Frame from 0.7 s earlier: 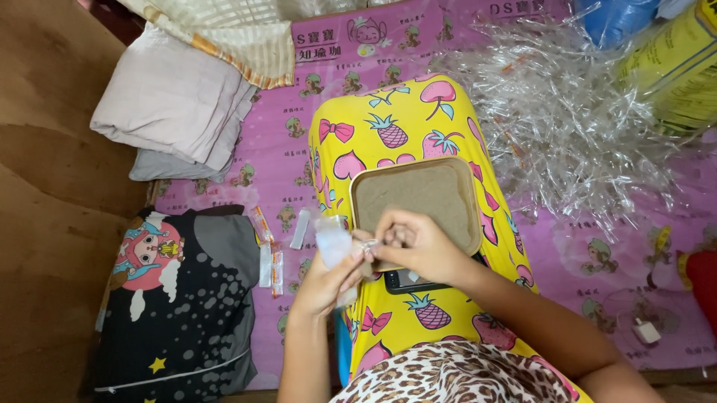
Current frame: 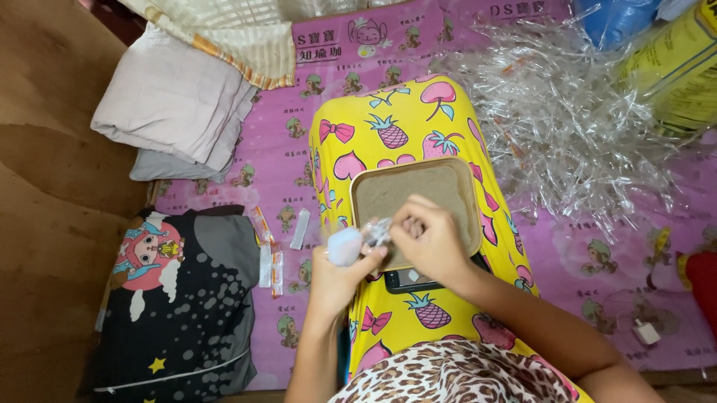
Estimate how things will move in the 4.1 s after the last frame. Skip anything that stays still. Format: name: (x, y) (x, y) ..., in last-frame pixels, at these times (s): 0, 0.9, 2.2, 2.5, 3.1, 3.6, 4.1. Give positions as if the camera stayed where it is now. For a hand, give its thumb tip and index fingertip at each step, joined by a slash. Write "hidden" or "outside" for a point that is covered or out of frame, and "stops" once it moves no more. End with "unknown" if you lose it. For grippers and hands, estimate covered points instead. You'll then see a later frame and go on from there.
bunch of small clear plastic bags: (348, 245) (356, 248) (323, 246) (329, 248) (344, 234) (349, 238) (296, 248)
flat wooden stick: hidden hidden (408, 188) (405, 193) (411, 202) (408, 207) hidden
left hand: (395, 254)/(381, 256) (389, 258)/(395, 261) (368, 251)/(370, 245) (375, 250)/(368, 248) (386, 242)/(376, 232) (378, 242)/(367, 251) (336, 244)/(332, 239)
right hand: (394, 228)/(393, 232) (397, 233)/(398, 208) (424, 176)/(416, 168) (416, 184)/(408, 179) (430, 179)/(421, 171) (419, 195)/(411, 168) (407, 230)/(397, 215)

